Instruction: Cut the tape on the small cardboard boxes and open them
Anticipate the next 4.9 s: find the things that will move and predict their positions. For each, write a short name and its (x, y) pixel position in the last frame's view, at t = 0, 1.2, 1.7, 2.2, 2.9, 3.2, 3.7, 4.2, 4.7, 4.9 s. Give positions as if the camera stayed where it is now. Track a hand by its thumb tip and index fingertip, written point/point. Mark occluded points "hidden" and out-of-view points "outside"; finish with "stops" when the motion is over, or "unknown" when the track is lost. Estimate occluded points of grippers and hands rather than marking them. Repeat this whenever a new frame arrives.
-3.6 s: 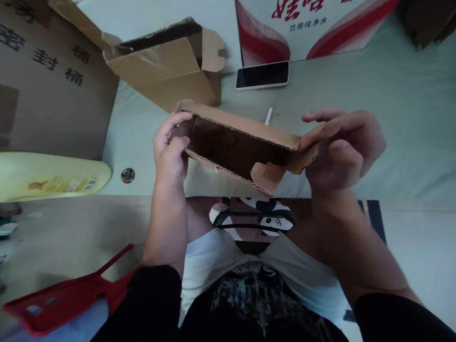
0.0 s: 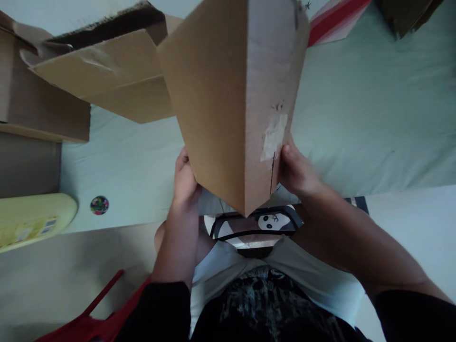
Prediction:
small taped cardboard box: (239, 105) (236, 129) (233, 132) (233, 131) (224, 126) stops
left hand: (205, 151)/(199, 151) (204, 150)/(214, 149) (196, 158)/(186, 137) (206, 218)/(214, 164) (210, 194)/(209, 158) (211, 190)/(210, 156) stops
right hand: (279, 149)/(256, 133) (275, 145)/(251, 129) (266, 151)/(264, 131) (267, 154)/(253, 145) (253, 172)/(244, 153) (254, 168)/(247, 150) (260, 162)/(258, 157) (263, 158)/(256, 153) stops

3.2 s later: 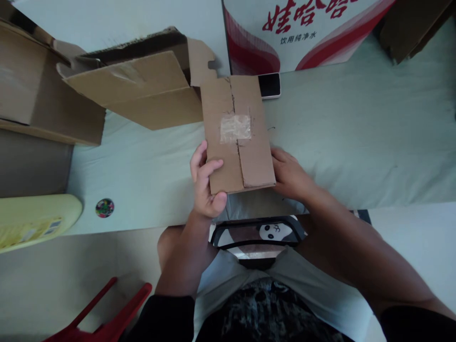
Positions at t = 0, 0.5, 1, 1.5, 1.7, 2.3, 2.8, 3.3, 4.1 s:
small taped cardboard box: (237, 136) (237, 135) (237, 135) (237, 135) (237, 135) (237, 135) (236, 135) (245, 138) (273, 159)
white utility knife: hidden hidden hidden hidden hidden hidden (282, 154) (337, 126) (365, 158)
left hand: (223, 197)/(220, 164) (225, 197)/(221, 164) (225, 195)/(221, 163) (226, 199)/(221, 163) (225, 198)/(222, 162) (226, 197)/(221, 162) (226, 196)/(221, 162) (229, 210)/(231, 166) (262, 220)/(262, 184)
right hand: (261, 176)/(253, 159) (266, 170)/(264, 166) (270, 167)/(262, 162) (268, 170)/(261, 164) (268, 169)/(261, 162) (269, 163)/(257, 157) (287, 161)/(269, 156) (336, 112)/(325, 124) (308, 141)/(298, 140)

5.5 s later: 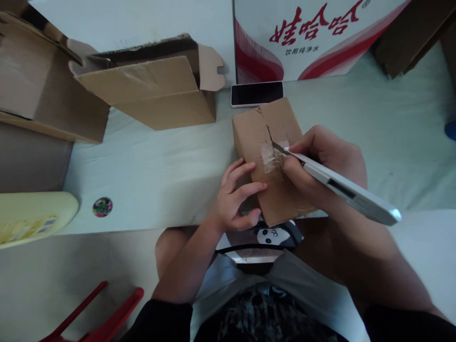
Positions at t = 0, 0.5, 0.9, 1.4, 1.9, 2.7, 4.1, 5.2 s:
white utility knife: (333, 182) (335, 185) (334, 191) (339, 193) (342, 196) (347, 197) (360, 180) (376, 182)
left hand: (259, 216)/(264, 188) (257, 213)/(264, 188) (255, 208)/(263, 188) (254, 206)/(263, 187) (255, 206)/(263, 188) (253, 205)/(263, 187) stops
right hand: (288, 162)/(294, 160) (290, 163)/(298, 163) (290, 166)/(299, 166) (291, 167)/(301, 165) (292, 169)/(304, 168) (294, 168)/(303, 166) (296, 165)/(300, 170) (327, 175)/(341, 187)

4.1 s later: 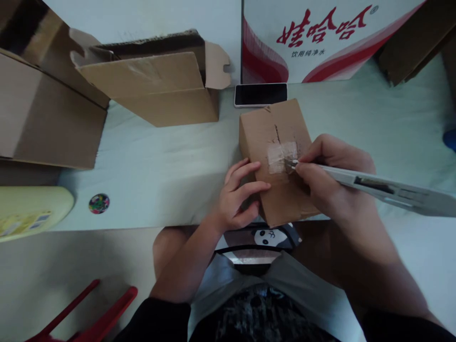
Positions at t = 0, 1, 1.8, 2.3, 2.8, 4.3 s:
small taped cardboard box: (278, 162) (280, 162) (282, 162) (280, 159) (274, 159) (242, 150)
white utility knife: (367, 184) (385, 187) hidden hidden hidden hidden
left hand: (257, 205)/(267, 188) (255, 204)/(266, 187) (256, 207)/(266, 188) (261, 226)/(260, 184) (262, 227)/(254, 176) (179, 164)/(192, 160)
right hand: (301, 167)/(305, 173) (334, 178)/(348, 191) (297, 155)/(298, 149) (293, 147)/(290, 141) (297, 148)/(295, 135) (296, 152)/(295, 139)

